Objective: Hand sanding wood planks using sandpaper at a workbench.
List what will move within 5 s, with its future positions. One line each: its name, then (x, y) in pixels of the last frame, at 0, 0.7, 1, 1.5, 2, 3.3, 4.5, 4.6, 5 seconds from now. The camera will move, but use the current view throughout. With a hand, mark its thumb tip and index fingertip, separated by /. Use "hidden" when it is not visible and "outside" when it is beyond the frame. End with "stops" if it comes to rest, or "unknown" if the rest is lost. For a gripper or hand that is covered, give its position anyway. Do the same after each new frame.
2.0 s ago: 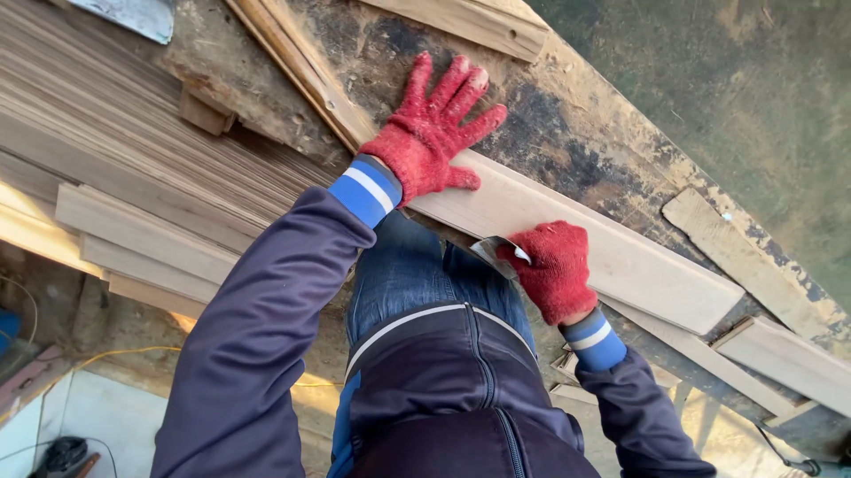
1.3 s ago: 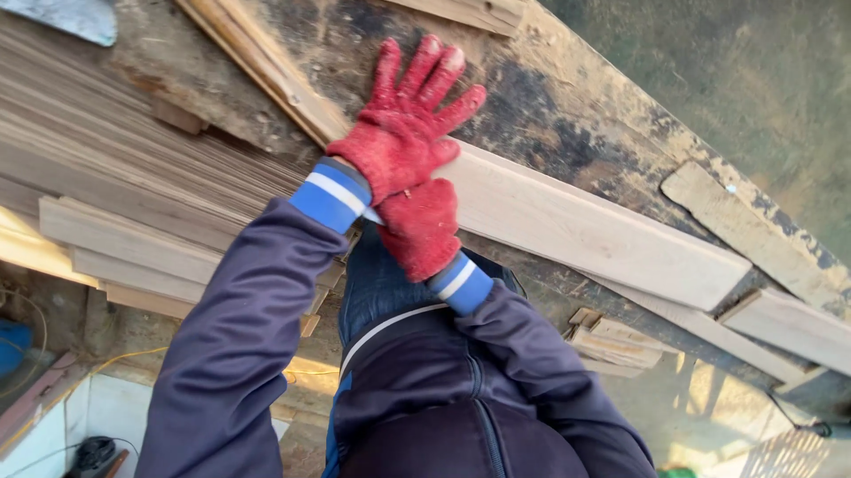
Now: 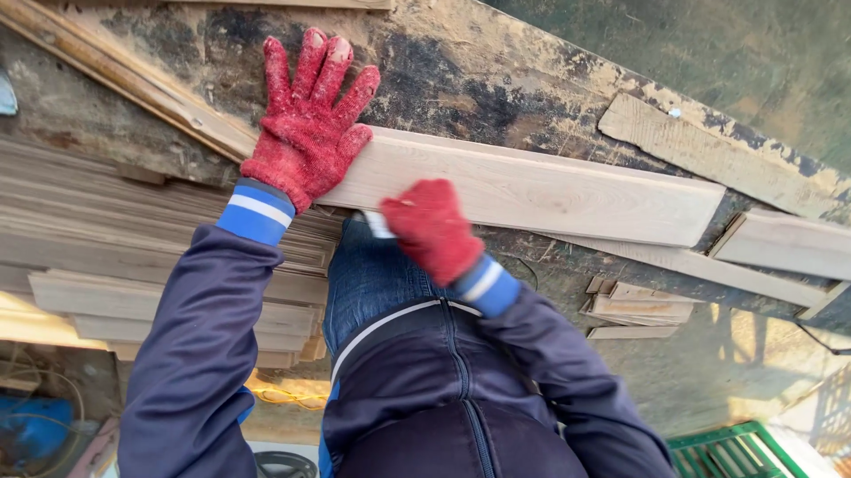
long pale wooden plank: (499, 186) (507, 185) (516, 189) (516, 187) (526, 186) (515, 188) (485, 200) (491, 205) (547, 202)
folded piece of sandpaper: (380, 224) (408, 217) (608, 240) (621, 251) (518, 239) (660, 254) (614, 229) (612, 232) (437, 198)
left hand: (366, 130)/(372, 66) (381, 132)/(381, 64) (394, 131)/(401, 64) (503, 148)/(479, 88) (502, 146)/(480, 88) (491, 146)/(478, 87) (362, 143)/(329, 83) (371, 150)/(370, 94) (396, 139)/(394, 80)
right hand: (384, 209)/(391, 216) (393, 201)/(416, 212) (608, 232)/(619, 222) (612, 247)/(622, 243) (527, 229)/(532, 227) (675, 246)/(678, 244) (581, 242)/(636, 201) (610, 238)/(637, 206) (429, 209)/(465, 154)

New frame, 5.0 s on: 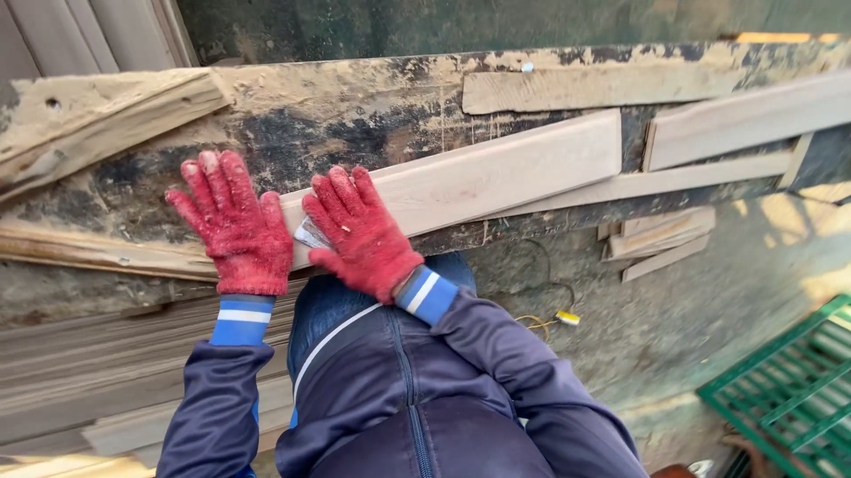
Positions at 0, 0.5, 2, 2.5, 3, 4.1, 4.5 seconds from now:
long pale wooden plank: (439, 190) (441, 182) (444, 189) (448, 182) (443, 181) (364, 201) (330, 223)
folded piece of sandpaper: (314, 234) (352, 212) (441, 174) (529, 131) (508, 181) (222, 264) (334, 250)
left hand: (274, 195)/(232, 153) (282, 186)/(237, 141) (290, 189)/(249, 143) (295, 189)/(253, 143) (291, 186)/(251, 139) (221, 252)/(195, 257) (226, 255)/(205, 253)
right hand: (316, 245)/(315, 188) (376, 213)/(382, 163) (450, 177)/(476, 144) (530, 144)/(570, 113) (510, 184)/(549, 153) (235, 262)/(195, 241) (331, 259)/(317, 224)

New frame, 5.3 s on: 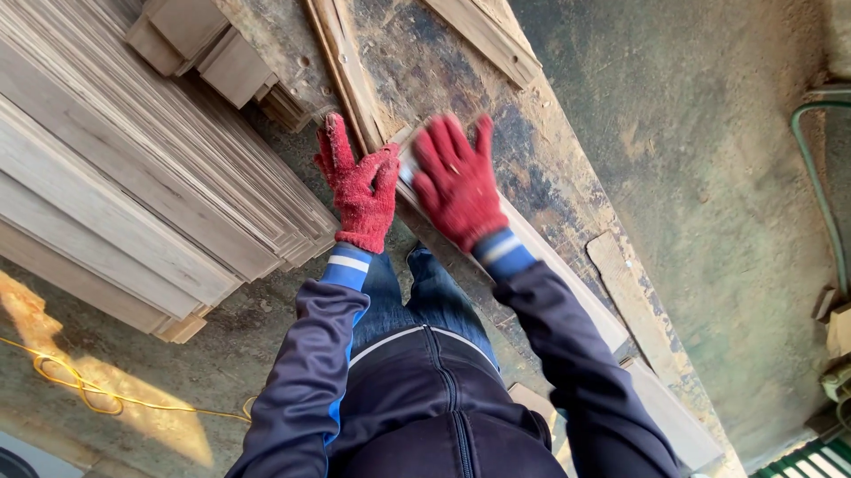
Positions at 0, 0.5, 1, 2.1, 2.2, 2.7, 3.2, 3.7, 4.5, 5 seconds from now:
long pale wooden plank: (505, 232) (516, 246) (531, 269) (533, 269) (539, 273) (538, 275) (537, 272) (537, 275) (553, 296) (545, 311)
folded piece of sandpaper: (408, 170) (430, 212) (427, 202) (433, 194) (440, 197) (447, 197) (454, 197) (471, 215) (579, 316) (621, 350)
left hand: (395, 156)/(394, 142) (407, 158)/(399, 159) (390, 159)/(393, 137) (434, 145)/(422, 135) (435, 151)/(420, 138) (437, 148)/(421, 137) (440, 157)/(420, 130) (441, 162)/(426, 142) (474, 220)/(464, 185) (500, 261)/(492, 232)
right hand: (419, 181)/(419, 147) (433, 215)/(441, 176) (431, 215)/(444, 176) (419, 198)/(452, 158) (432, 209)/(464, 172) (424, 198)/(461, 166) (446, 203)/(481, 173) (465, 216)/(499, 185) (562, 316)/(590, 302) (610, 347)/(636, 347)

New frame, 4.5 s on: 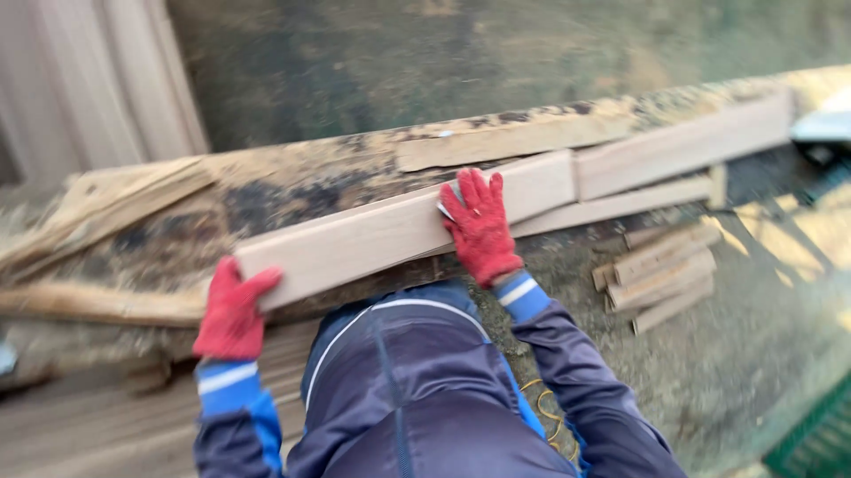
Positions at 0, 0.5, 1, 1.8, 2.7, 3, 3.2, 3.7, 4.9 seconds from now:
long pale wooden plank: (412, 223) (431, 233) (410, 250) (451, 231) (438, 253) (442, 243) (434, 238) (407, 235) (396, 241)
folded piece of sandpaper: (448, 206) (518, 175) (574, 159) (445, 228) (284, 325) (308, 311) (343, 277) (438, 197) (544, 136)
left hand: (286, 270)/(262, 259) (306, 279)/(287, 269) (281, 324)/(255, 297) (312, 312)/(283, 285) (313, 321)/(282, 275) (300, 323)/(271, 279) (296, 317)/(265, 279) (264, 320)/(243, 281) (254, 327)/(228, 289)
right hand: (439, 222)/(438, 189) (513, 182)/(517, 160) (562, 170)/(574, 144) (452, 262)/(436, 230) (298, 355)/(280, 322) (322, 323)/(285, 314) (356, 287)/(329, 278) (451, 207)/(475, 159) (530, 169)/(529, 139)

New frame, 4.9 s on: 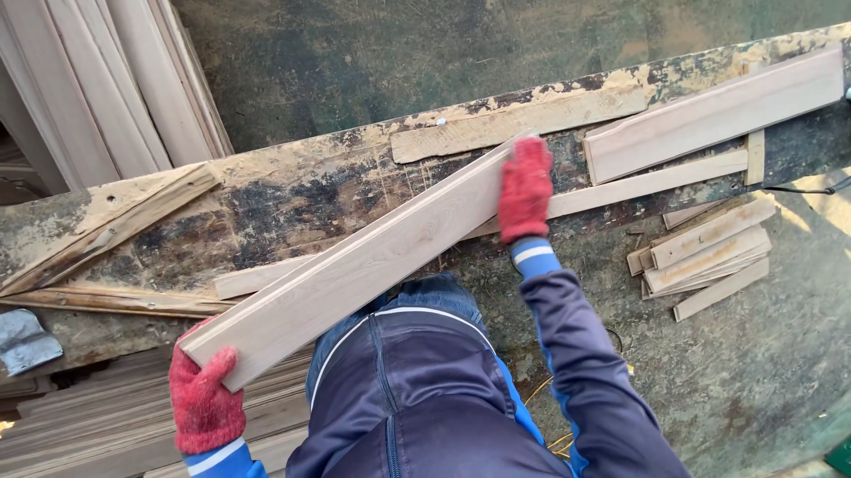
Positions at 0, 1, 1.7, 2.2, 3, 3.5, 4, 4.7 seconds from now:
long pale wooden plank: (370, 263) (363, 255) (368, 262) (374, 253) (375, 252) (380, 252) stops
folded piece of sandpaper: (523, 141) (521, 132) (408, 258) (387, 247) (459, 233) (518, 203) (517, 172) (439, 194)
left hand: (227, 355)/(208, 320) (218, 342)/(201, 312) (221, 339)/(207, 312) (227, 336)/(217, 312) (228, 331)/(217, 307) (229, 334)/(218, 310) (234, 339)/(221, 312) (241, 321)/(221, 310)
right hand: (513, 176)/(506, 147) (518, 161)/(518, 132) (410, 268)/(404, 254) (392, 259)/(386, 239) (464, 238)/(470, 214) (517, 208)/(523, 188) (510, 190)/(504, 166) (432, 223)/(431, 195)

